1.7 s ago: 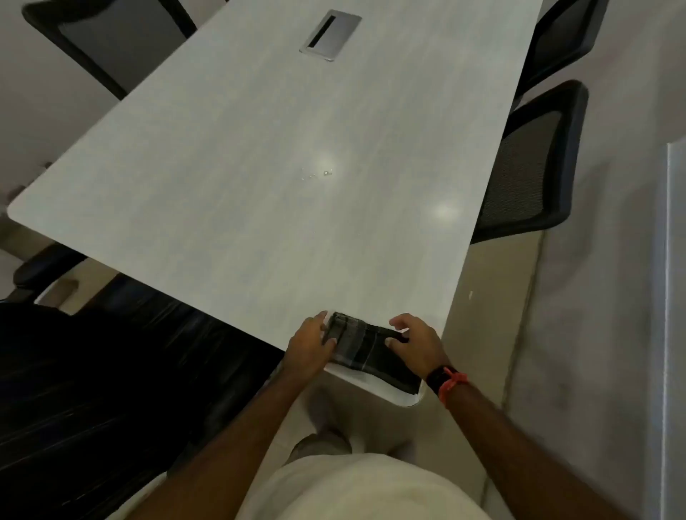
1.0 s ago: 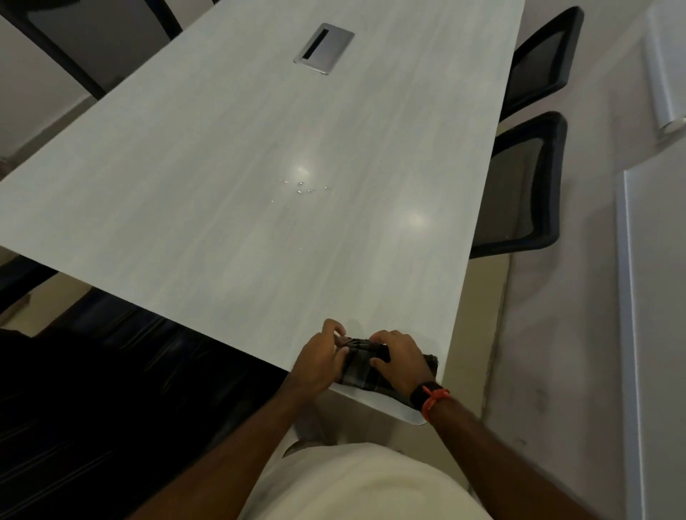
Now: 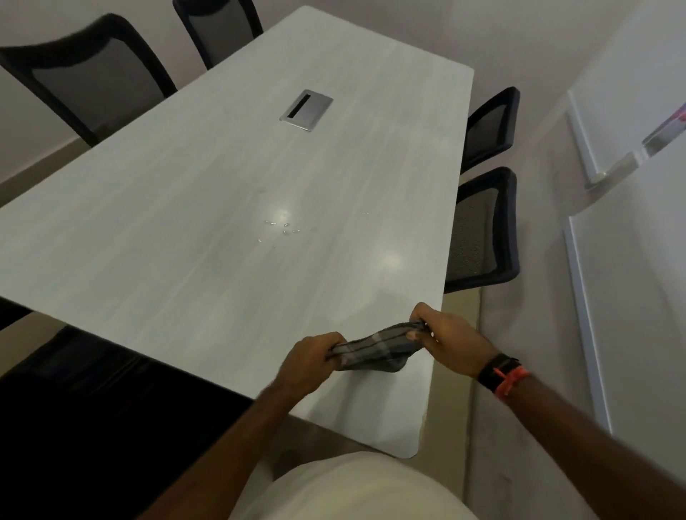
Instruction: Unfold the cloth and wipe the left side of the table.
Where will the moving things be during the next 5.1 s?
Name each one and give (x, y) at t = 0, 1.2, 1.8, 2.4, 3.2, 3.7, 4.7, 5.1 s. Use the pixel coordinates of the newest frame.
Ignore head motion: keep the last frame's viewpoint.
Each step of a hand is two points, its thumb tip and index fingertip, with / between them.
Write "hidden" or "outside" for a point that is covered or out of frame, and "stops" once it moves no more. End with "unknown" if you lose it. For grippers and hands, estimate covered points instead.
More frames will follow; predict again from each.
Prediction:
dark grey plaid cloth: (377, 347) (368, 338) (388, 319) (363, 299) (378, 370) (347, 370) (321, 328) (349, 335)
left hand: (342, 354)/(345, 353) (378, 433)/(349, 411) (400, 468)/(365, 442) (434, 452)/(394, 452) (434, 432)/(398, 453) (435, 464)/(398, 458) (424, 447)/(391, 454) (416, 438)/(386, 451)
right hand: (412, 330)/(415, 331) (353, 334)/(339, 318) (374, 352)/(351, 323) (357, 338)/(328, 317) (413, 399)/(377, 417) (374, 406)/(333, 416) (327, 368)/(290, 357) (358, 374)/(321, 364)

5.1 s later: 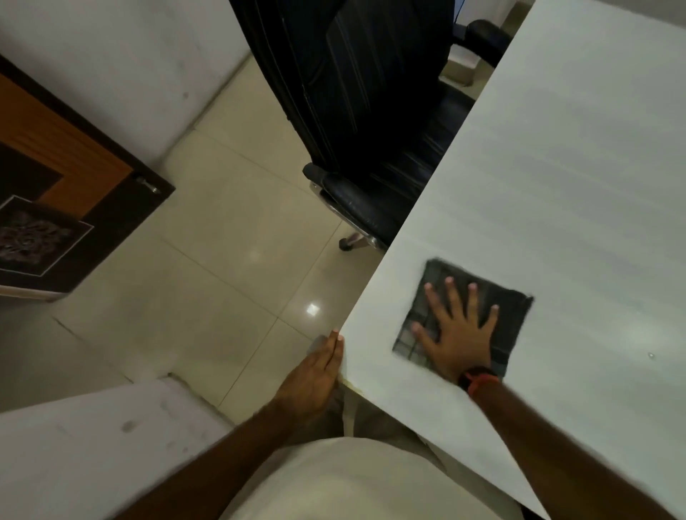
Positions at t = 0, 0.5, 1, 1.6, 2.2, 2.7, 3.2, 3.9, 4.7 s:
dark grey plaid cloth: (463, 323) (524, 317) (565, 312) (521, 256) (466, 222) (458, 217) (467, 208) (496, 199) (536, 243)
left hand: (342, 375)/(338, 335) (368, 338)/(361, 310) (418, 283)/(415, 252) (404, 277)/(398, 249) stops
right hand: (415, 325)/(431, 287) (473, 301)/(501, 275) (523, 274)/(561, 266) (475, 234)/(503, 217) (425, 216)/(443, 188) (417, 215)/(436, 187) (426, 207)/(441, 178) (457, 194)/(477, 168) (490, 232)/(515, 205)

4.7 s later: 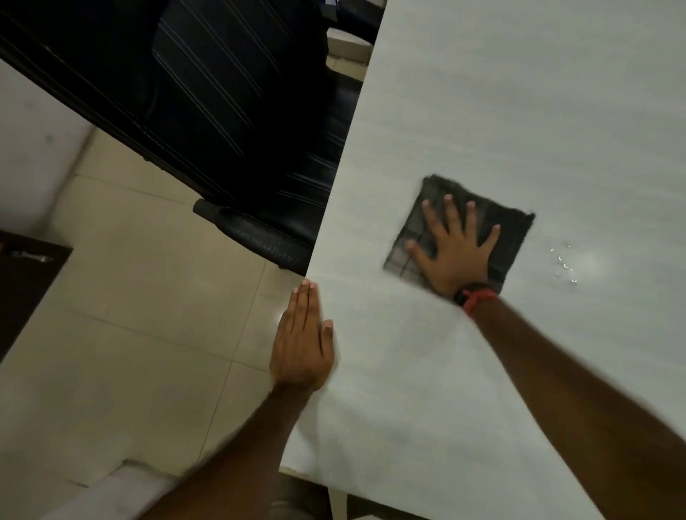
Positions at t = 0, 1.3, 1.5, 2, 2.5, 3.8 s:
dark grey plaid cloth: (459, 243) (507, 258) (538, 248) (512, 221) (485, 245) (426, 388)
left hand: (324, 323)/(307, 289) (359, 283)/(350, 254) (364, 276)/(355, 244) stops
right hand: (408, 242)/(428, 204) (461, 242)/(489, 213) (497, 207)/(538, 203) (470, 194)/(502, 182) (444, 225)/(474, 203) (379, 380)/(401, 338)

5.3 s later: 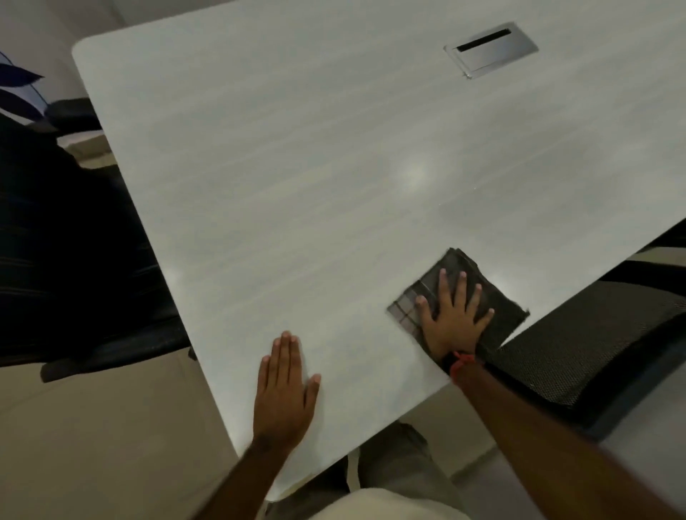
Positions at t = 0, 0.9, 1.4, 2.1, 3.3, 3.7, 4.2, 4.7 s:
dark grey plaid cloth: (458, 311) (515, 261) (495, 253) (499, 263) (427, 202) (396, 168) (400, 145) (368, 175)
left hand: (315, 373)/(291, 340) (363, 273)/(332, 258) (363, 274)/(334, 254) (361, 272)/(333, 254) (346, 234)/(325, 215) stops
right hand: (422, 298)/(445, 274) (478, 244)/(500, 227) (455, 246)/(472, 223) (462, 269)/(469, 236) (399, 218)/(395, 185) (368, 182)/(363, 152) (358, 144)/(376, 121) (340, 198)/(334, 166)

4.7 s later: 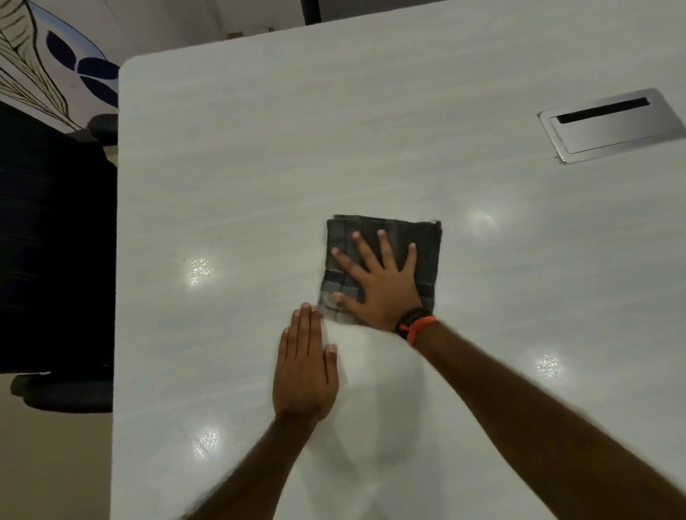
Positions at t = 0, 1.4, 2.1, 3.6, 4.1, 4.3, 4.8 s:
dark grey plaid cloth: (381, 272) (581, 457) outside (662, 301) (640, 266) (581, 310) (556, 223)
left hand: (328, 347)/(312, 314) (466, 437)/(432, 384) (505, 434)/(466, 387) (504, 374)/(470, 337) (502, 375)/(469, 337) (493, 364)/(461, 331) (486, 362)/(457, 330)
right hand: (337, 295)/(343, 250) (524, 471)/(532, 408) (614, 411)/(644, 375) (609, 310)/(616, 265) (583, 268)/(600, 230) (547, 343)/(530, 295) (514, 243)/(517, 202)

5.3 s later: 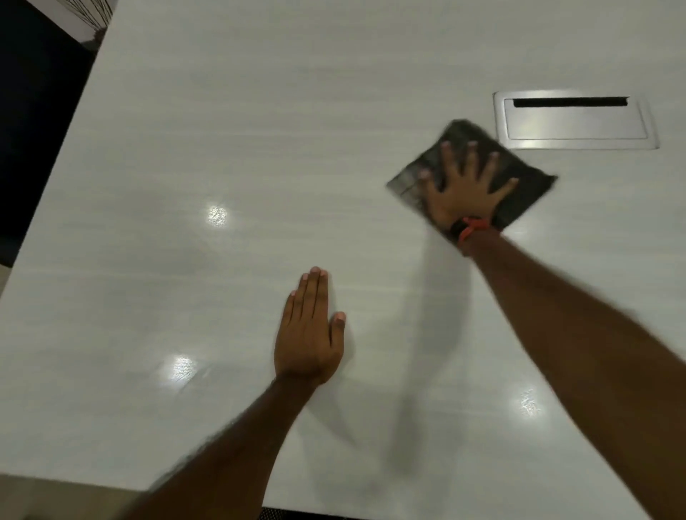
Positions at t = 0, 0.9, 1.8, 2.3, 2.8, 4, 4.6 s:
dark grey plaid cloth: (471, 182) (458, 279) (524, 390) (555, 274) (548, 205) outside (589, 248)
left hand: (335, 314)/(319, 277) (335, 315)/(319, 278) (417, 322)/(397, 288) (480, 292)/(460, 257) stops
right hand: (420, 177)/(445, 151) (416, 284)/(430, 244) (470, 391)/(489, 343) (505, 283)/(515, 242) (503, 214)/(515, 177) (632, 199)/(666, 177) (540, 250)/(556, 212)

